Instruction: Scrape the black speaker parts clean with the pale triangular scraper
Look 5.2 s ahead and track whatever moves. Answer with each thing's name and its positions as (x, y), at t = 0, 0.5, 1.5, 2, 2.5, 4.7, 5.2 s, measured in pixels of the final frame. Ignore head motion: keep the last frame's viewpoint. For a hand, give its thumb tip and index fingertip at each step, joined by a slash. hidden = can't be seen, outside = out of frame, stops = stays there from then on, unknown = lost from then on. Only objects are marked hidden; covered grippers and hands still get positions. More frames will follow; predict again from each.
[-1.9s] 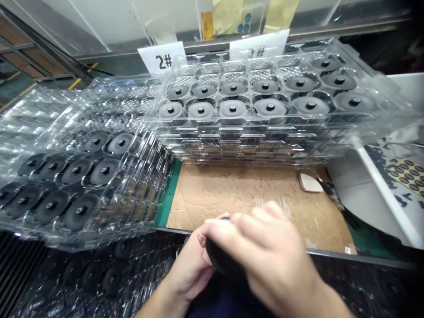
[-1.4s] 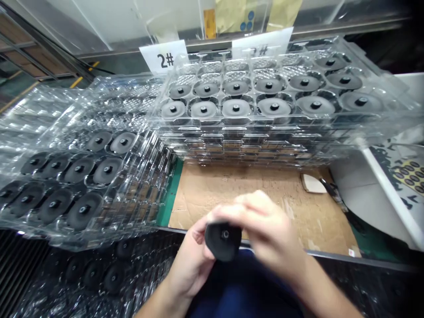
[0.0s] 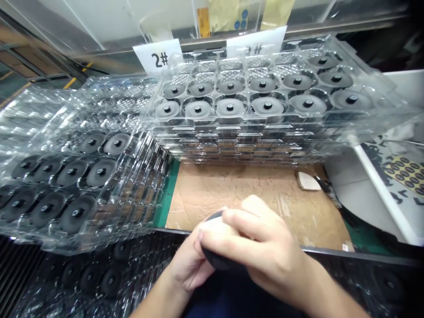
black rounded speaker part: (221, 245) (222, 234) (224, 247) outside outside hidden hidden
pale triangular scraper: (215, 226) (237, 194) stops
left hand: (229, 238)/(231, 219) (201, 228)/(234, 221) (212, 253)/(219, 252) outside/(75, 308) outside unknown
right hand: (233, 233)/(212, 233) (246, 197)/(238, 187) (234, 257)/(228, 252) unknown

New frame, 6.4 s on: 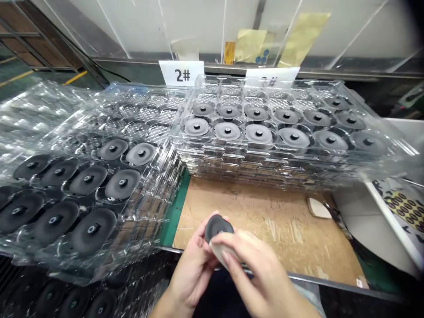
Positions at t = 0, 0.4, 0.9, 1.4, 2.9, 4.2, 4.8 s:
black rounded speaker part: (219, 234) (218, 238) (242, 254) (248, 288) hidden (251, 250) (257, 258)
pale triangular scraper: (223, 254) (223, 261) (244, 235) hidden (228, 260) (253, 249) (259, 241)
left hand: (217, 238)/(218, 216) (222, 245)/(220, 217) (248, 253)/(247, 229) (247, 268)/(262, 261) unknown
right hand: (223, 249)/(209, 240) (223, 248)/(209, 241) (260, 262)/(241, 245) (247, 235)/(230, 238) (253, 265)/(227, 261) (276, 259)/(263, 239) (289, 276)/(267, 253)

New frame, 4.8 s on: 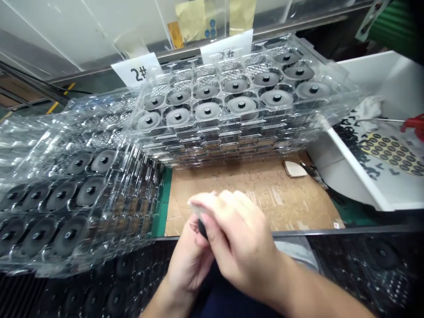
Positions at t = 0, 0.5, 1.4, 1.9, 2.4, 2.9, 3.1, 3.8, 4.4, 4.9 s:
black rounded speaker part: (208, 225) (205, 222) (181, 209) (179, 206) (185, 220) (195, 224) (199, 227) (209, 228) (202, 213) (199, 224)
pale triangular scraper: (200, 210) (217, 240) (225, 204) (221, 189) (180, 232) (221, 228) (233, 224) (207, 222) (227, 218) (187, 216)
left hand: (207, 228)/(208, 205) (199, 225)/(198, 199) (166, 212)/(171, 194) (170, 215)/(177, 196) (181, 226)/(186, 199) (189, 231)/(195, 204) (190, 239)/(196, 204) (203, 238)/(205, 208) (189, 214)/(198, 200) (198, 220)/(199, 202)
right hand: (217, 232)/(200, 218) (230, 239)/(213, 229) (229, 205)/(227, 197) (219, 189)/(217, 183) (195, 228)/(180, 225) (223, 225)/(212, 225) (239, 216)/(233, 216) (224, 222)/(209, 220) (230, 210)/(225, 209) (195, 220)/(180, 217)

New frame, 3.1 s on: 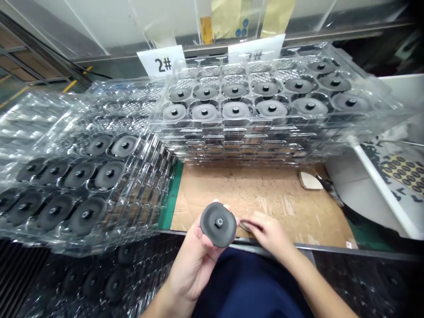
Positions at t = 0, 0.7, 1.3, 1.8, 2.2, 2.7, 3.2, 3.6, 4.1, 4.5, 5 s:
black rounded speaker part: (219, 224) (227, 227) (216, 210) (216, 221) (223, 218) (235, 237) (233, 238) (240, 245) (237, 249) (230, 232) (224, 231)
pale triangular scraper: (244, 226) (228, 221) (238, 219) (209, 212) (210, 220) (227, 222) (253, 207) (261, 213) (233, 235) (272, 236) (213, 211)
left hand: (213, 235)/(214, 201) (222, 236)/(222, 206) (205, 210)/(212, 197) (215, 217)/(216, 199) (223, 225)/(222, 203) (231, 236)/(235, 209) (222, 247)/(238, 212) (238, 252)/(249, 224) (238, 245)/(253, 235) (225, 245)/(237, 210) (228, 233)/(227, 206)
right hand: (251, 218)/(244, 218) (246, 223)/(231, 219) (242, 212)/(236, 210) (217, 217)/(202, 211) (226, 221)/(209, 210) (247, 224)/(226, 224) (256, 207)/(247, 200) (268, 224)/(251, 213) (253, 247)/(232, 250) (269, 232)/(259, 224) (231, 230)/(214, 218)

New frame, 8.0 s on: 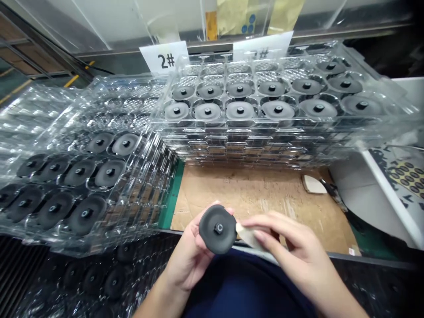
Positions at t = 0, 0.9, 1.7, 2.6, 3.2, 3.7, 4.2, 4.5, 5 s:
black rounded speaker part: (218, 229) (218, 227) (219, 227) (229, 244) (229, 246) (233, 247) (230, 240) (221, 239) (212, 234)
pale triangular scraper: (248, 236) (227, 259) (222, 238) (225, 210) (241, 220) (238, 235) (238, 235) (209, 215) (224, 211)
left hand: (208, 238)/(219, 206) (213, 253)/(212, 204) (222, 232)/(220, 204) (233, 248)/(242, 226) (236, 244)/(244, 229) (234, 258)/(240, 223) (230, 255)/(229, 211) (226, 241)/(224, 211) (194, 244)/(212, 210)
right hand: (252, 230)/(239, 226) (236, 262)/(223, 242) (222, 237)/(204, 231) (243, 217)/(224, 211) (251, 228)/(235, 216) (251, 250)/(229, 248) (255, 249)/(240, 230) (222, 238)/(203, 224) (236, 208)/(231, 204)

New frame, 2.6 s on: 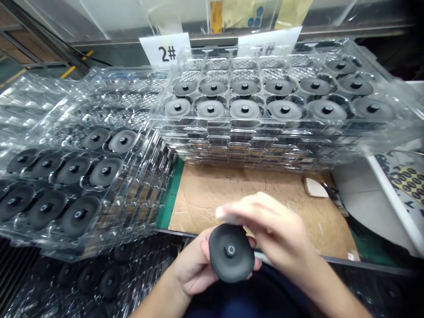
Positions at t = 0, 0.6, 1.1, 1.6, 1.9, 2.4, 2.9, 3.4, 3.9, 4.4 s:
black rounded speaker part: (231, 252) (231, 253) (236, 256) (232, 248) (222, 246) (213, 241) (228, 250) (241, 260) (258, 259) (280, 243)
pale triangular scraper: (227, 215) (243, 225) (240, 241) (240, 242) (210, 219) (225, 214) (233, 211) stops
left hand: (236, 256)/(245, 232) (239, 252)/(247, 236) (237, 269)/(243, 229) (233, 266)/(232, 216) (228, 249)/(225, 215) (195, 251)/(214, 215) (232, 273)/(192, 201) (252, 291)/(213, 200) (275, 298)/(238, 197) (291, 280)/(253, 186)
right hand: (247, 224)/(227, 217) (255, 236)/(238, 223) (255, 260)/(232, 256) (260, 260)/(245, 240) (225, 247)/(205, 231) (237, 211)/(232, 206) (253, 222)/(246, 215) (254, 268)/(243, 255) (275, 274)/(267, 265) (295, 256)/(292, 250)

